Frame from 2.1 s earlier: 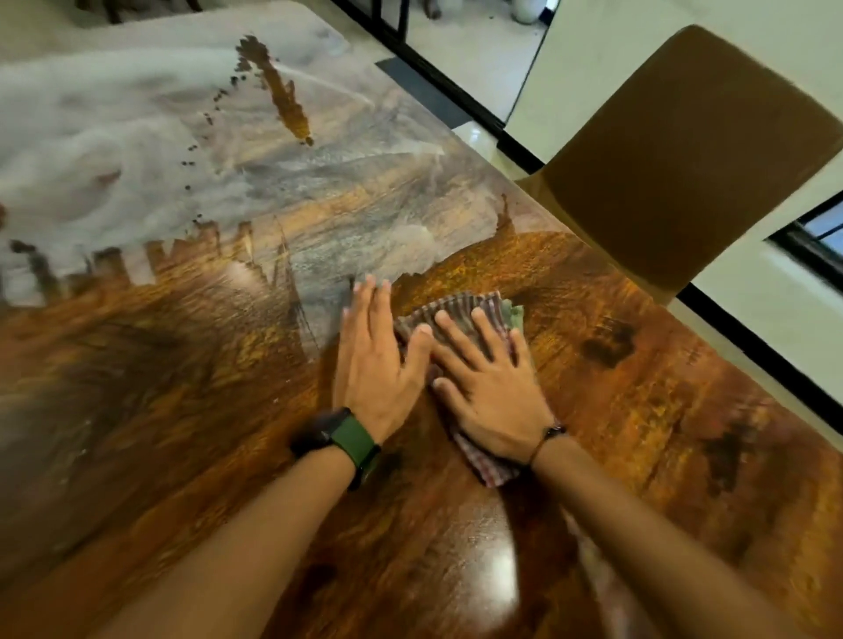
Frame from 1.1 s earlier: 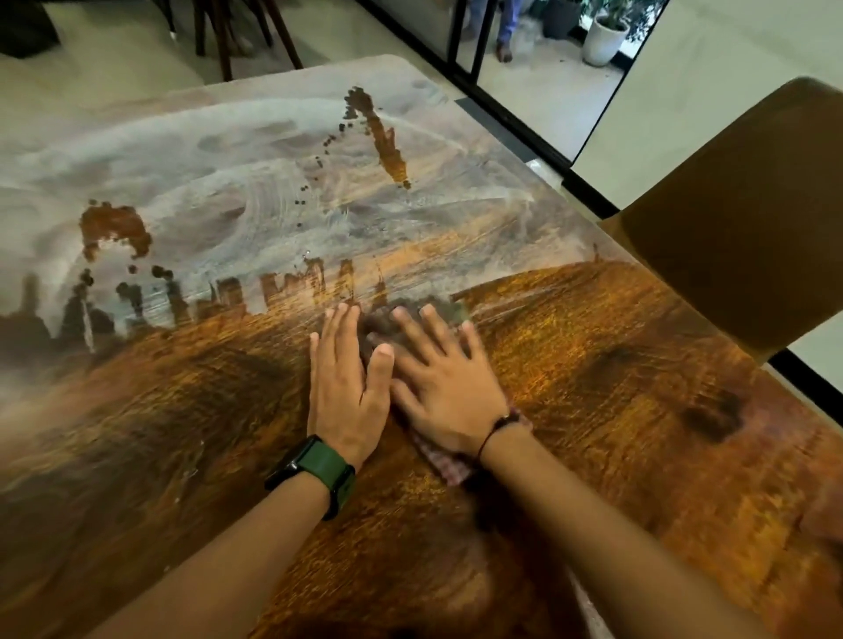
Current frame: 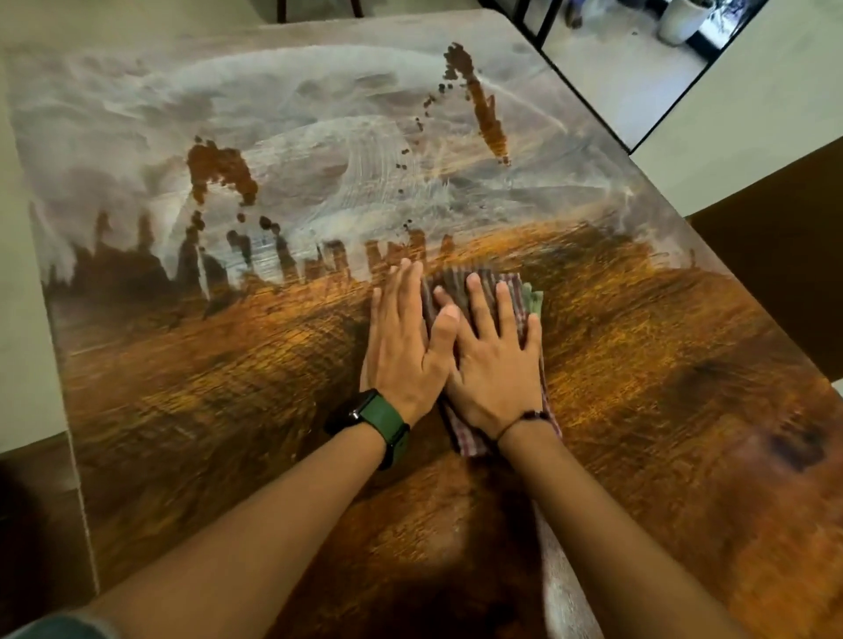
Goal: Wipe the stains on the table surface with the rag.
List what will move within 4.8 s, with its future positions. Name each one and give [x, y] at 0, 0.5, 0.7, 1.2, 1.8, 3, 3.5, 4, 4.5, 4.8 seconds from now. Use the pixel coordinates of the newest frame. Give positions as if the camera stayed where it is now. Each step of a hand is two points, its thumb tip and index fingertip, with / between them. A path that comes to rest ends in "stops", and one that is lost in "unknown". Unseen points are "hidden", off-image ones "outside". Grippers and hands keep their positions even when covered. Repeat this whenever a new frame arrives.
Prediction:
checkered cloth rag: [490, 349] [458, 306] [483, 366] [573, 248] [563, 328] [682, 271] [711, 375] [672, 264] [748, 341] [625, 254]
left hand: [459, 305]/[419, 257] [464, 312]/[426, 255] [470, 316]/[438, 254] [482, 322]/[452, 258] [494, 332]/[466, 265] [657, 314]/[629, 252] [657, 315]/[627, 256] [659, 317]/[627, 257] [660, 306]/[622, 248] [649, 284]/[605, 221]
right hand: [436, 338]/[442, 286] [416, 307]/[424, 251] [424, 367]/[437, 320] [540, 226]/[565, 204] [534, 311]/[538, 279] [654, 250]/[669, 227] [684, 363]/[673, 322] [640, 253]/[642, 220] [712, 312]/[724, 284] [584, 253]/[599, 213]

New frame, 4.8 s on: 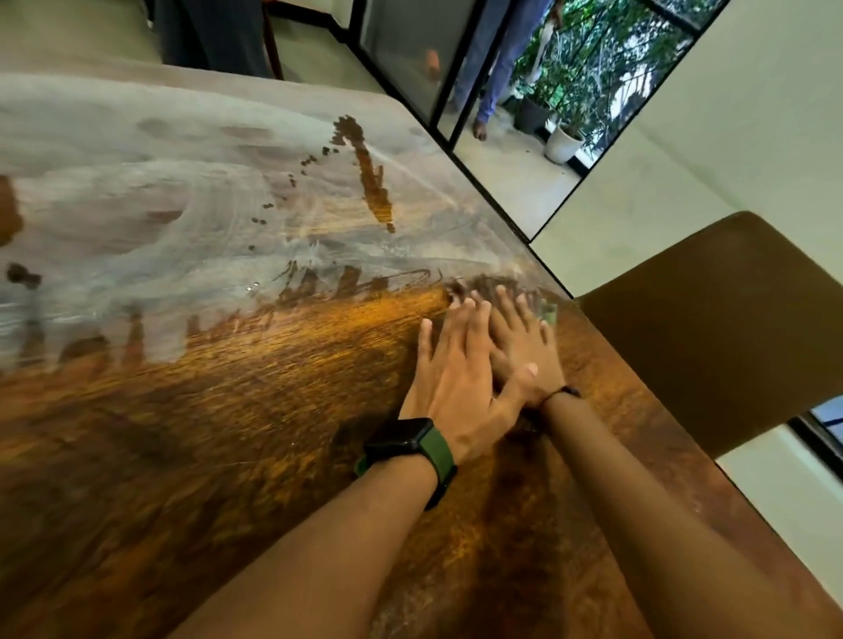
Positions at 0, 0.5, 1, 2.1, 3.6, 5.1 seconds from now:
checkered cloth rag: [511, 329] [554, 327] [291, 638] outside outside outside
left hand: [529, 365]/[485, 293] [520, 359]/[478, 294] outside unknown
right hand: [469, 327]/[484, 286] [518, 311]/[533, 286] outside/[225, 554] outside outside outside

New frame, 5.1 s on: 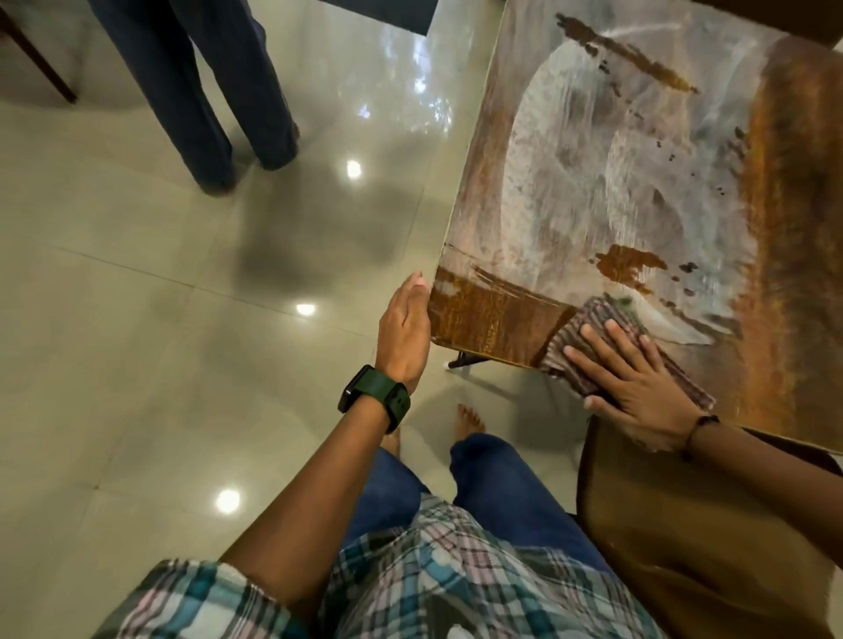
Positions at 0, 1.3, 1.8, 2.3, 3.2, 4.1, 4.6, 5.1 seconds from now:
checkered cloth rag: [616, 358] [489, 226] [520, 286] [585, 312] [552, 267] [527, 243] [514, 189] [517, 131]
left hand: [422, 279]/[420, 265] [448, 272]/[434, 266] [475, 244]/[446, 232] [487, 265]/[464, 226] [505, 255]/[470, 219] [519, 266]/[466, 217] [525, 247]/[462, 197] [526, 215]/[477, 174]
right hand: [578, 389]/[565, 343] [462, 234]/[445, 206] [481, 305]/[459, 271] [557, 320]/[541, 286] [529, 290]/[507, 262] [504, 258]/[480, 246] [493, 203]/[467, 181] [493, 137]/[473, 114]

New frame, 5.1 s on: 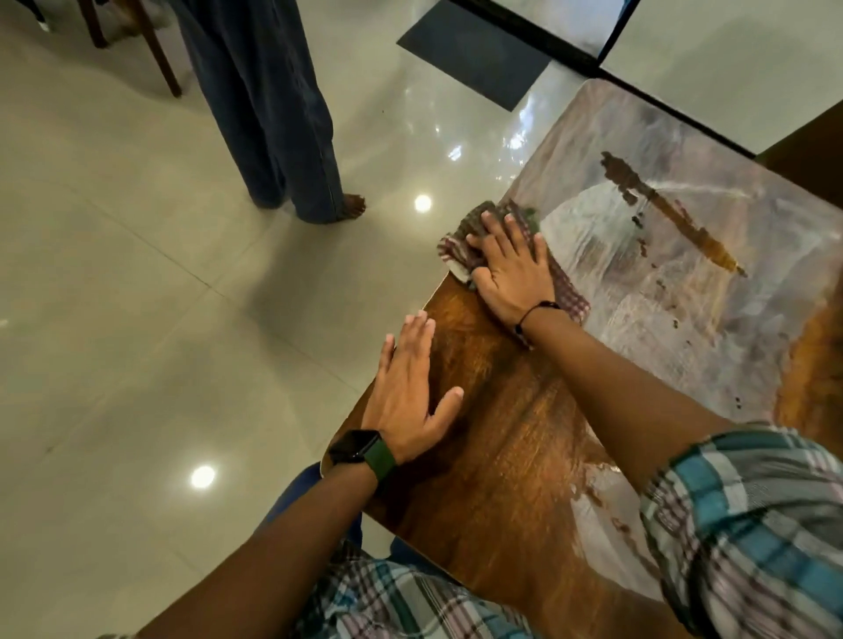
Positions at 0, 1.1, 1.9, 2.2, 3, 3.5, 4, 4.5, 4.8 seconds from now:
checkered cloth rag: [510, 266] [573, 433] [603, 457] [624, 479] [658, 523] [728, 470] [762, 532] [773, 582] [819, 564]
left hand: [464, 381]/[433, 312] [530, 352]/[502, 292] [558, 387]/[541, 326] [585, 426]/[580, 368] [617, 441]/[612, 386] [621, 445]/[615, 388] [617, 443]/[610, 386] [598, 434]/[581, 373] [566, 432]/[548, 366]
right hand: [478, 269]/[473, 234] [531, 428]/[536, 383] [555, 436]/[567, 393] [571, 459]/[582, 414] [608, 500]/[619, 456] [696, 438]/[711, 406] [722, 504]/[730, 462] [723, 556]/[727, 505] [777, 538]/[775, 486]

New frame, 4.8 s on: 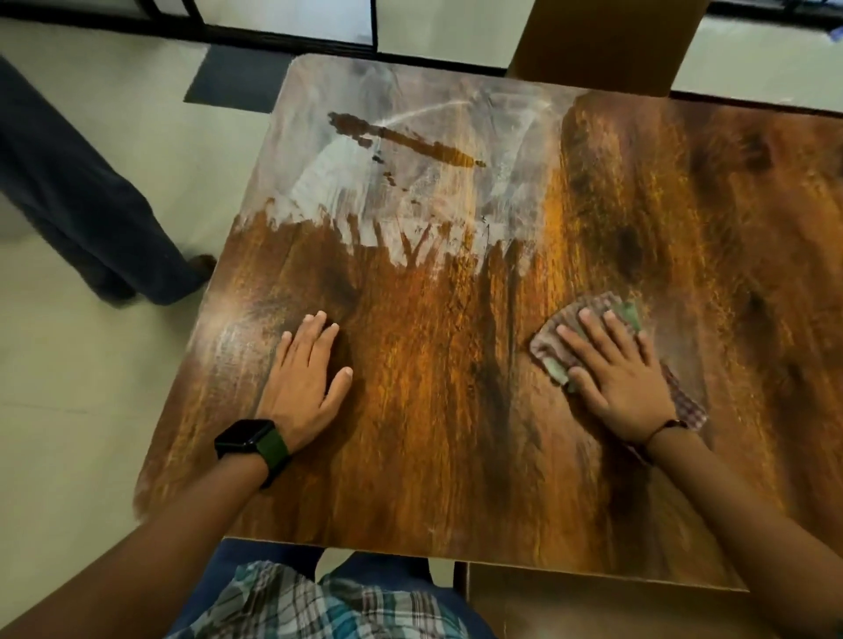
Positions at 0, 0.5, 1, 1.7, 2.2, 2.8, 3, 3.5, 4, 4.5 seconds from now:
checkered cloth rag: [609, 366] [374, 328] [368, 355] [315, 323] [286, 184] [281, 209] [295, 149] [289, 202] [306, 119] [312, 138]
left hand: [349, 365]/[334, 318] [321, 332]/[292, 293] [269, 278]/[251, 251] [230, 233]/[213, 217] [242, 240]/[211, 211] [233, 218]/[231, 208] [231, 216]/[225, 206] [244, 158]/[235, 155] [243, 147]/[241, 145] [276, 138]/[270, 135]
right hand: [571, 363]/[563, 323] [328, 340]/[326, 299] [323, 377]/[328, 354] [261, 339]/[257, 307] [251, 184]/[248, 156] [238, 225]/[248, 209] [257, 145]/[266, 136] [253, 219]/[247, 180] [272, 110]/[274, 92] [281, 132]/[283, 108]

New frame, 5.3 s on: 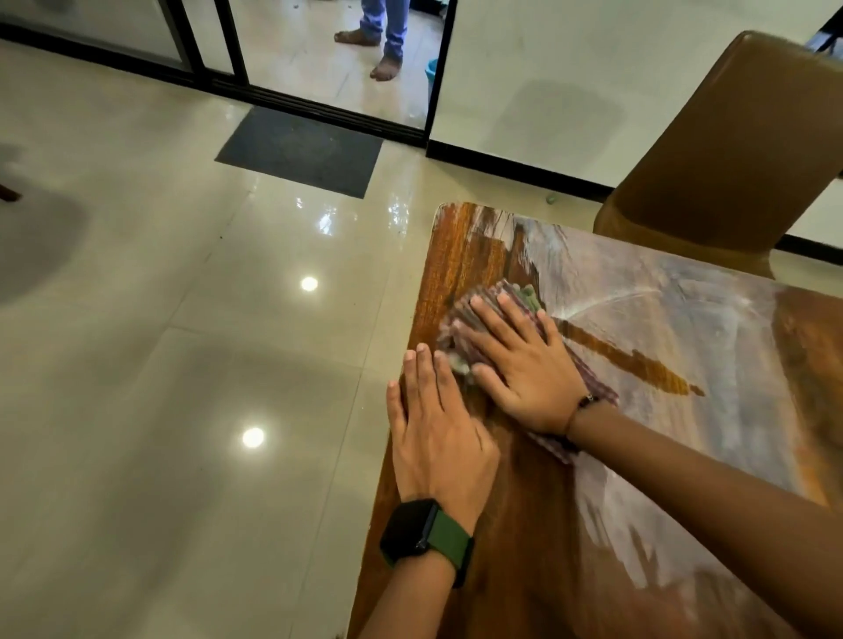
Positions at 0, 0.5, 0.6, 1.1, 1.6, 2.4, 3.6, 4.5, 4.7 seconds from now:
checkered cloth rag: [516, 362] [488, 255] [480, 288] [468, 261] [504, 345] [594, 361] [582, 258] [621, 281] [622, 305]
left hand: [472, 415]/[439, 366] [475, 410]/[435, 367] [478, 405]/[437, 352] [475, 414]/[431, 370] [478, 410]/[434, 366] [501, 255]/[489, 219] [506, 262]/[488, 223] [509, 266]/[494, 226] [517, 267]/[506, 230]
right hand: [471, 362]/[459, 314] [445, 243]/[447, 211] [433, 274]/[434, 238] [430, 249]/[426, 214] [462, 339]/[449, 291] [561, 351]/[542, 321] [553, 237]/[552, 212] [591, 257]/[597, 230] [592, 280]/[601, 252]

